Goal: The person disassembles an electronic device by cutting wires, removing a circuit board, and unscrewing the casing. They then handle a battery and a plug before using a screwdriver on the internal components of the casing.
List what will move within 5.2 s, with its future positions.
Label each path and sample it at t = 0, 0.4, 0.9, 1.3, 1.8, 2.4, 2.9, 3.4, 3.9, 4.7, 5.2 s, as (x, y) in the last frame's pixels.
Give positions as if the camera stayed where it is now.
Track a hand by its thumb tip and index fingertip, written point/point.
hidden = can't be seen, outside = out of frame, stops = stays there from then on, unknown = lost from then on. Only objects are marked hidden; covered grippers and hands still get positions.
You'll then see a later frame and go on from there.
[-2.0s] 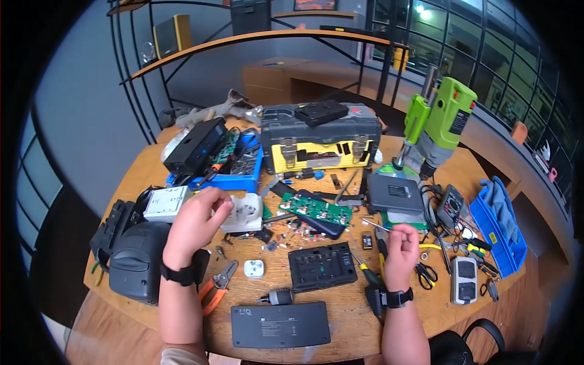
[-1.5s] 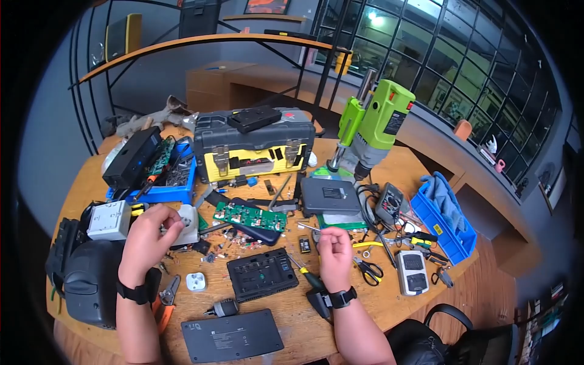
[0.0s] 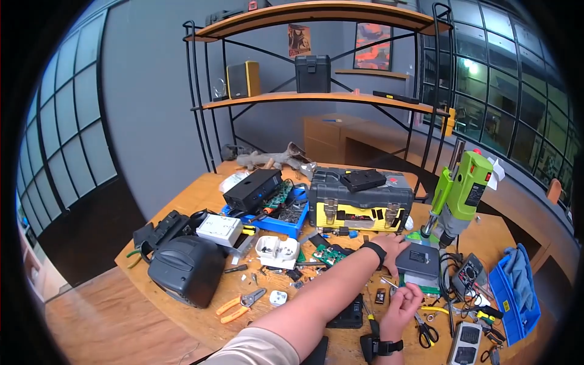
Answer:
dark gray charger casing with white sticker: (419, 259) (416, 262) (403, 263) (381, 259) (297, 318) (288, 337) stops
left hand: (393, 278)/(408, 242) (392, 278)/(407, 247) (379, 278)/(400, 246) (352, 280)/(376, 242) (267, 340)/(290, 302) (255, 355)/(279, 325) (257, 357)/(279, 324) (255, 360)/(275, 327) (261, 353)/(279, 323) stops
right hand: (399, 291)/(408, 282) (401, 292)/(411, 284) (406, 291)/(415, 282) (412, 290)/(418, 283) (390, 292)/(393, 287) (360, 302)/(360, 297) (339, 321)/(333, 317) (338, 320)/(331, 317) (332, 326)/(330, 321) (326, 336)/(324, 329) (324, 337)/(323, 330)

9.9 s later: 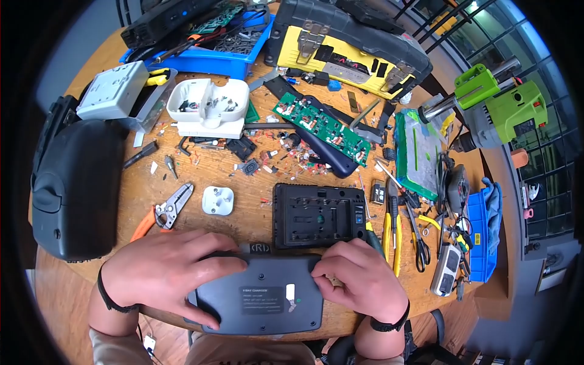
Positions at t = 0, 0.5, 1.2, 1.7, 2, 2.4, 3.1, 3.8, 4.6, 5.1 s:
dark gray charger casing with white sticker: (259, 294) (260, 295) (252, 300) (252, 308) (254, 308) (256, 310) (267, 301) (267, 301) (261, 301) (260, 297)
small black screwdriver: hidden hidden hidden hidden hidden hidden hidden hidden (423, 279) (361, 276)
right hand: (318, 278)/(320, 274) (319, 281)/(320, 276) (323, 282)/(325, 275) (325, 287)/(332, 286) (325, 286)/(331, 285) (323, 285)/(326, 283) (430, 244)/(438, 243) (401, 243)/(408, 240) (429, 285)/(453, 245) (359, 292)/(378, 260)

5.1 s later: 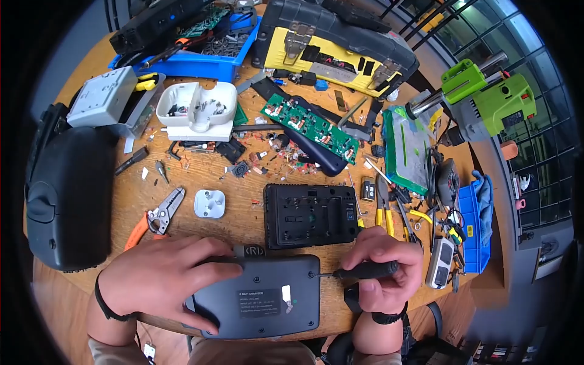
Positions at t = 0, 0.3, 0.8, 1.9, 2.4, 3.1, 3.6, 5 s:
small black screwdriver: (356, 272) (351, 272) (350, 285) (351, 281) (348, 290) (345, 289) (350, 288) (345, 289)
right hand: (355, 287)/(372, 254) (347, 285)/(365, 255) (345, 288)/(355, 278) (348, 294)/(361, 271) (337, 309)/(341, 278) (358, 308)/(340, 285) (342, 308)/(364, 281) (351, 296)/(366, 285)

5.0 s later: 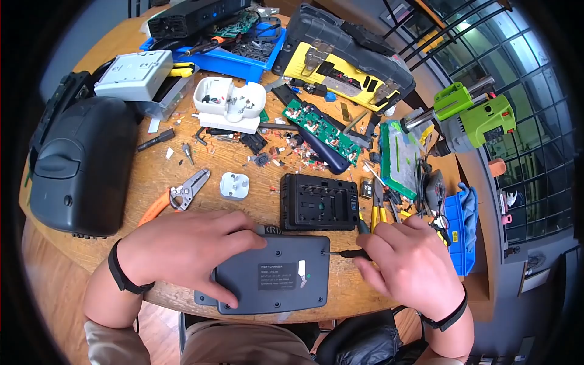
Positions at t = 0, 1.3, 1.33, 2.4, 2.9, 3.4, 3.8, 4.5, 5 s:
small black screwdriver: (358, 255) (359, 265) (359, 265) (367, 254) (384, 254) (401, 220) (376, 221) (365, 229) (365, 229)
green and yellow screwdriver: (361, 221) (361, 221) (361, 221) (361, 221) (361, 221) (361, 221) (361, 221) (356, 236) (388, 271)
right hand: (362, 261)/(375, 249) (359, 273)/(375, 267) (360, 274)/(375, 268) (371, 265)/(380, 254) (382, 261)/(395, 251) (396, 223)/(400, 217) (374, 230)/(382, 230) (361, 249)/(367, 233) (406, 286)/(408, 272)

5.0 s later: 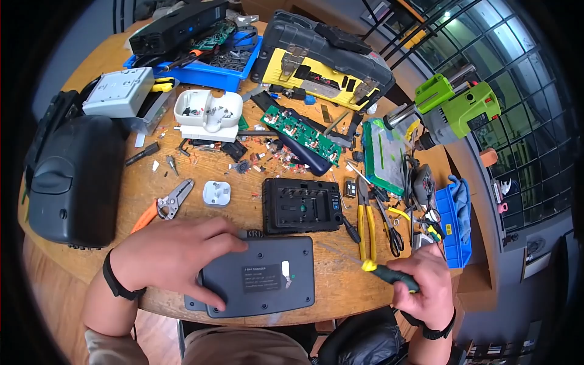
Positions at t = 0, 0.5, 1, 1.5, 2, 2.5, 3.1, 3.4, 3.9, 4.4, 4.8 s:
green and yellow screwdriver: (373, 268) (366, 275) (353, 295) (330, 295) (327, 297) (372, 265) (364, 266) (362, 264) (350, 257) (350, 253) (352, 251)
left hand: (222, 309)/(237, 249) (223, 310)/(238, 248) (236, 287)/(242, 250) (240, 277)/(245, 266) (236, 273)/(241, 269) (218, 239)/(213, 232) (211, 220)/(207, 213) (213, 219)/(219, 205) (234, 290)/(245, 248) (235, 294)/(245, 250) (235, 295)/(247, 250)
right hand: (392, 282)/(393, 268) (382, 292)/(387, 275) (369, 315)/(372, 292) (349, 318)/(350, 293) (345, 318)/(347, 294) (388, 288)/(403, 268) (381, 284)/(393, 267) (383, 279)/(392, 262) (382, 273)/(379, 255) (372, 268)/(388, 239) (377, 268)/(392, 240)

